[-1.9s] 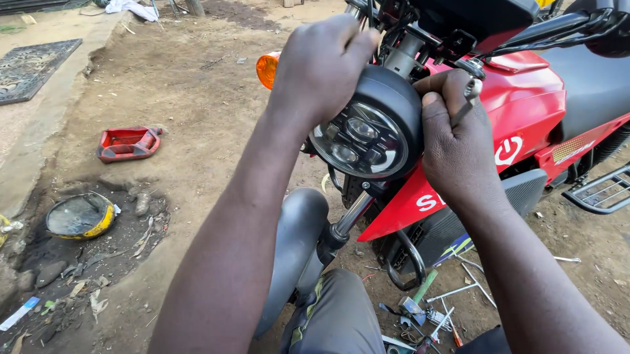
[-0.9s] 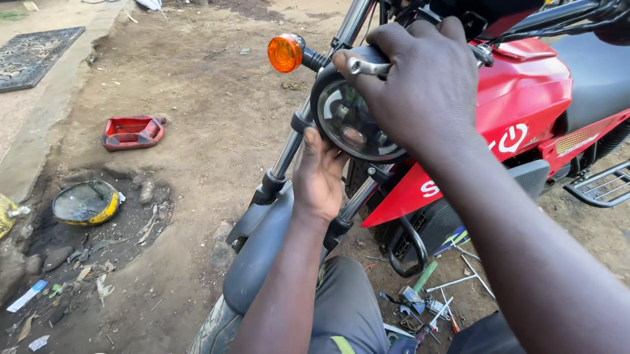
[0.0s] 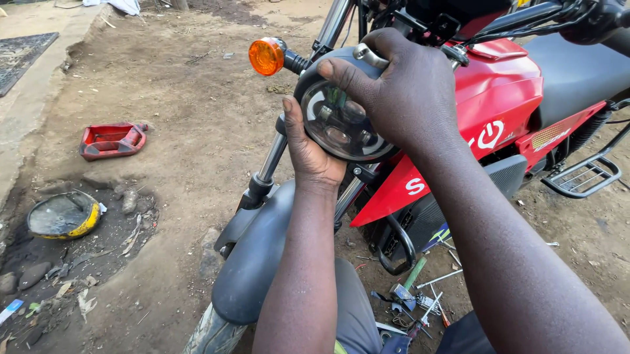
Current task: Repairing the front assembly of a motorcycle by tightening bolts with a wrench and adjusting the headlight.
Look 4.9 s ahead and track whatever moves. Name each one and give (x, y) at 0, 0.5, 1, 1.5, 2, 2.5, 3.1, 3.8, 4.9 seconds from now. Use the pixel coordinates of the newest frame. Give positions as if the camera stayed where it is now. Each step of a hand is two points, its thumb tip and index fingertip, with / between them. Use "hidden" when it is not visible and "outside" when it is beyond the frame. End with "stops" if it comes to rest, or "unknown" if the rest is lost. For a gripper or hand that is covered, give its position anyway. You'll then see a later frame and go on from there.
silver ring wrench: (380, 62) (382, 56) (387, 57) (370, 70) (376, 63) (376, 61) (433, 63) (468, 129) (474, 64)
round black motorcycle headlight: (348, 108) (350, 107) (350, 106) (347, 107) (345, 106) (346, 108) (347, 107) (361, 121) (361, 121)
left hand: (286, 101)/(319, 77) (287, 99)/(319, 76) (286, 106)/(317, 85) (287, 110)/(318, 82) (293, 114)/(320, 84) (293, 112)/(320, 88) (297, 114)/(301, 106) (460, 113)/(451, 120) (445, 45)/(419, 34)
right hand: (323, 62)/(361, 54) (325, 58)/(371, 70) (333, 60)/(367, 60) (326, 60)/(367, 57) (326, 58)/(360, 54) (329, 54)/(359, 65) (411, 37)/(405, 51) (465, 144)/(478, 133) (490, 77)/(494, 93)

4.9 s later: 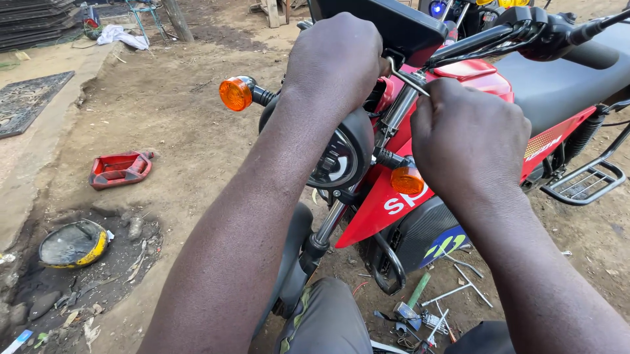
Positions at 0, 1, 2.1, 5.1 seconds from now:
round black motorcycle headlight: (321, 144) (321, 144) (321, 144) (308, 135)
left hand: (390, 69)/(365, 60) (371, 63)/(365, 62) (385, 101)/(389, 81) unknown
right hand: (426, 98)/(436, 112) (406, 74)/(426, 111) (390, 117)/(413, 143) (239, 97)/(285, 118)

